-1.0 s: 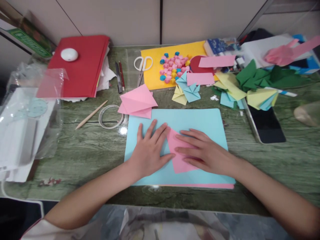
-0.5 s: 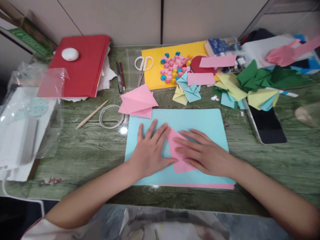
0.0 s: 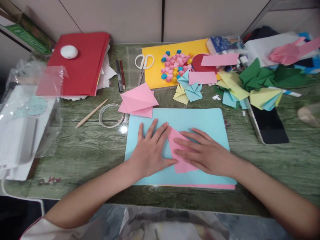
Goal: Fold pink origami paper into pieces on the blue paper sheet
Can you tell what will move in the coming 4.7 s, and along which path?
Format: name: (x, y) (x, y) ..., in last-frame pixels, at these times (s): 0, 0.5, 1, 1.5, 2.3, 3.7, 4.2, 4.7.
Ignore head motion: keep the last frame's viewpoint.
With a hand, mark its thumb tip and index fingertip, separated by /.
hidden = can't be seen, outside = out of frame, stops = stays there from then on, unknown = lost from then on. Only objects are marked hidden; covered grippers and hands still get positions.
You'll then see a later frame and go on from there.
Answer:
left hand: (177, 161)/(169, 129) (178, 161)/(170, 129) (178, 161)/(171, 129) (172, 144)/(171, 128) (176, 155)/(170, 129) (175, 157)/(176, 136) (176, 158)/(172, 131) (175, 158)/(172, 130)
right hand: (188, 159)/(175, 153) (188, 159)/(175, 153) (189, 159)/(175, 153) (189, 159)/(175, 153) (188, 160)/(177, 152) (179, 139)/(175, 133) (189, 144)/(184, 139) (202, 156)/(198, 147)

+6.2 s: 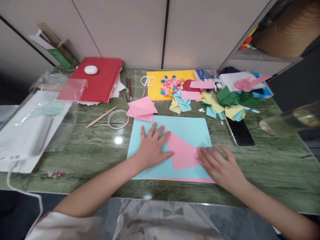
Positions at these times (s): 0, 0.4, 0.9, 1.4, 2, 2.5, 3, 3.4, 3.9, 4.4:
folded pink origami paper: (183, 154) (182, 157) (178, 155) (177, 164) (166, 149) (188, 156) (178, 151) (177, 159) (176, 138) (180, 142)
left hand: (174, 153)/(170, 133) (172, 152)/(172, 133) (167, 140)/(166, 127) (173, 137)/(169, 142) (159, 124)/(154, 130) (151, 122)/(148, 127) (173, 143)/(175, 147) (169, 139)/(178, 150) (165, 135)/(177, 138) (169, 152)/(175, 146)
right hand: (203, 160)/(199, 152) (186, 146)/(186, 143) (176, 140)/(179, 141) (173, 142)/(174, 145) (186, 147)/(187, 150) (207, 149)/(209, 150) (187, 166)/(187, 170) (176, 168)/(175, 170) (186, 142)/(184, 125) (186, 132)/(185, 134)

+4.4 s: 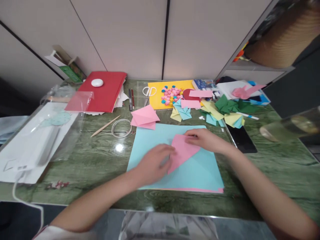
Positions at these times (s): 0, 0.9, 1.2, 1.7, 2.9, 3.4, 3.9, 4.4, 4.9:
left hand: (171, 160)/(177, 155) (173, 163)/(173, 151) (175, 164)/(174, 150) (170, 162)/(172, 153) (176, 170)/(175, 151) (175, 179)/(178, 169) (173, 170)/(176, 167) (175, 165)/(171, 148) (174, 165)/(169, 146)
right hand: (187, 140)/(187, 142) (179, 161)/(176, 147) (180, 161)/(177, 148) (180, 161)/(177, 148) (180, 163)/(177, 148) (181, 163)/(174, 149) stops

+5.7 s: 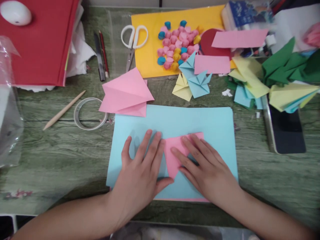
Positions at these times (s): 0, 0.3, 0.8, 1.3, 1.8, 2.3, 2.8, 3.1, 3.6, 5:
left hand: (174, 177)/(165, 144) (170, 178)/(176, 163) (173, 193)/(179, 181) (170, 180)/(175, 167) (167, 174)/(172, 163) (167, 174)/(172, 163) (171, 177)/(173, 163) (173, 175)/(170, 156) (173, 180)/(175, 164) (174, 194)/(178, 178)
right hand: (182, 166)/(173, 150) (182, 166)/(175, 150) (182, 166)/(173, 150) (182, 166)/(173, 150) (182, 166)/(174, 151) (182, 165)/(174, 150) (182, 165)/(174, 150) (182, 166)/(174, 150) (183, 165)/(174, 150) (175, 169)/(169, 148)

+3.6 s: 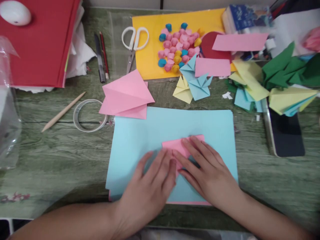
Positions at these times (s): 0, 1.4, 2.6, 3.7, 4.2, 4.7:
left hand: (173, 183)/(175, 166) (175, 198)/(179, 182) (174, 196)/(178, 182) (173, 192)/(177, 180) stops
right hand: (183, 168)/(175, 152) (176, 172)/(170, 151) stops

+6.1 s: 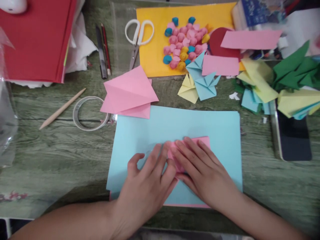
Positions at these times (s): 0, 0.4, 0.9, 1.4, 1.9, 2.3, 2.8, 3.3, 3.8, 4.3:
folded pink origami paper: (184, 155) (184, 155) (185, 154) (186, 153) (185, 158) (185, 162) (188, 163) (182, 166) (181, 161) (178, 166)
left hand: (175, 174)/(171, 160) (175, 174)/(177, 159) (176, 176)/(179, 158) (176, 175)/(178, 158) (176, 179)/(179, 160) (175, 182)/(180, 163) (189, 172)/(191, 151) (167, 171)/(167, 156) (168, 157)/(168, 150) (173, 158)/(174, 153)
right hand: (179, 172)/(173, 151) (186, 167)/(180, 152) (203, 160)/(195, 147) (226, 152)/(219, 142) (196, 166)/(185, 150) (224, 155)/(212, 149) (217, 155)/(206, 149) (217, 154)/(207, 148) (199, 153)/(191, 147) (190, 155)/(195, 153)

